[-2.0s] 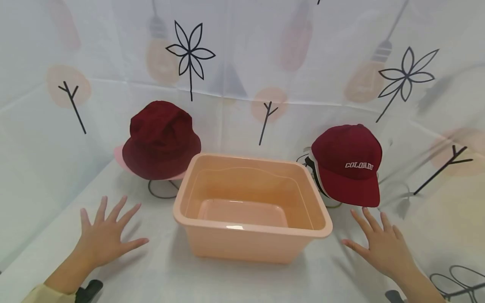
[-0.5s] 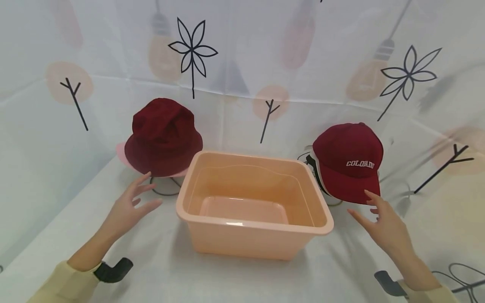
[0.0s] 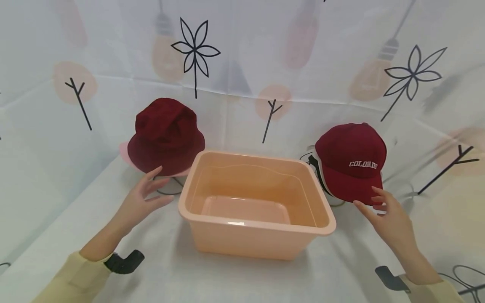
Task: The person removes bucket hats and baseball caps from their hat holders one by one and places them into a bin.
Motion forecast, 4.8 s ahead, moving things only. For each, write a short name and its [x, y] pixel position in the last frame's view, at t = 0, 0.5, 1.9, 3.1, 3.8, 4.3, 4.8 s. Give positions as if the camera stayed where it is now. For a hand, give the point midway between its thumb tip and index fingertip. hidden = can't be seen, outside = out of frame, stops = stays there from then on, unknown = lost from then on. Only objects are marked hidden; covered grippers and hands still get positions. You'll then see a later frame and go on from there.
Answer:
left hand: [173, 182] [180, 178] [196, 182] stops
right hand: [373, 197] [377, 192] [387, 170] [397, 151] [386, 145] [385, 147] [385, 150]

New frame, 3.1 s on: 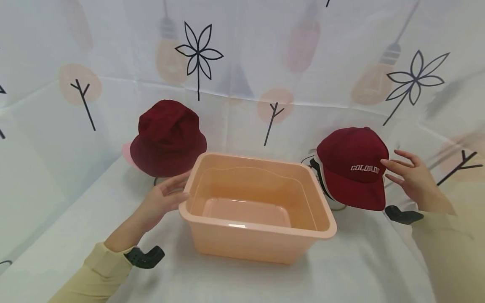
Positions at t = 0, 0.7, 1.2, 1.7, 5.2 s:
right hand: [399, 155] [388, 149] [387, 151] [387, 154] unknown

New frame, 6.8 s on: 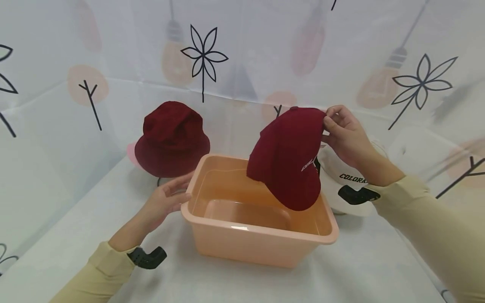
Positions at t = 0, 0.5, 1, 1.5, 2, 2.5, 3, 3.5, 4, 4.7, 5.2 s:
dark red baseball cap: [288, 156] [275, 176] [263, 188] [254, 195] [246, 202] [242, 208] [238, 209] [238, 209] stops
right hand: [333, 119] [308, 133] [287, 149] [271, 160] [260, 172] [256, 178] [248, 206] [244, 205] [252, 186] [285, 183] [307, 194]

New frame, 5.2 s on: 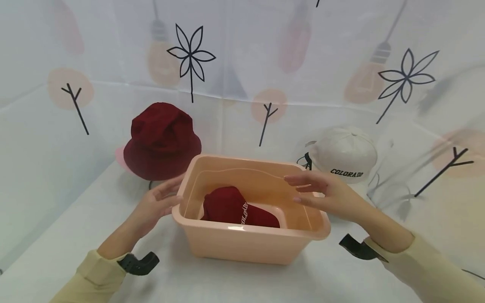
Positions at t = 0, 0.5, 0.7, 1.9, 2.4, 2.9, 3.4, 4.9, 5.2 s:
right hand: [297, 191] [320, 196] [326, 196] [349, 180] [358, 174] [365, 170] [374, 165] [375, 151] [377, 151]

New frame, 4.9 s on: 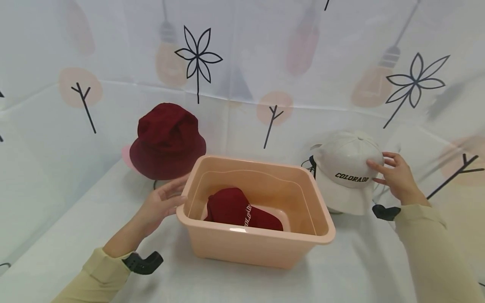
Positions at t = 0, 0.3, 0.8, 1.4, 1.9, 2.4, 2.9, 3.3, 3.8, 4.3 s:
white baseball cap: [349, 171] [348, 170] [348, 171] [350, 168] [354, 166] [359, 156] [364, 148] [372, 135] [373, 129] [361, 132]
right hand: [381, 156] [384, 155] [387, 155] [390, 149] [396, 143] [406, 134] [415, 126] [432, 119] [437, 110] [426, 113]

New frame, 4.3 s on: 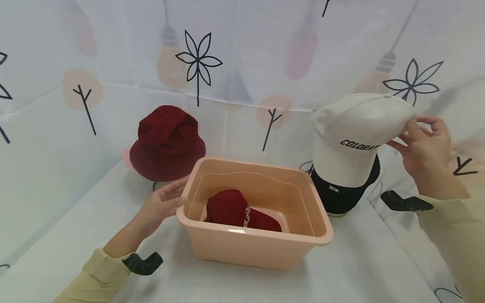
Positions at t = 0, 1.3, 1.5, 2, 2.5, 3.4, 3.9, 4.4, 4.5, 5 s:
white baseball cap: [357, 136] [289, 156] [281, 162] [269, 182] [261, 193] [247, 200] [241, 201] [238, 202] [236, 202] [235, 207]
right hand: [420, 117] [343, 127] [333, 130] [312, 143] [293, 158] [278, 179] [270, 189] [258, 201] [256, 202] [243, 208]

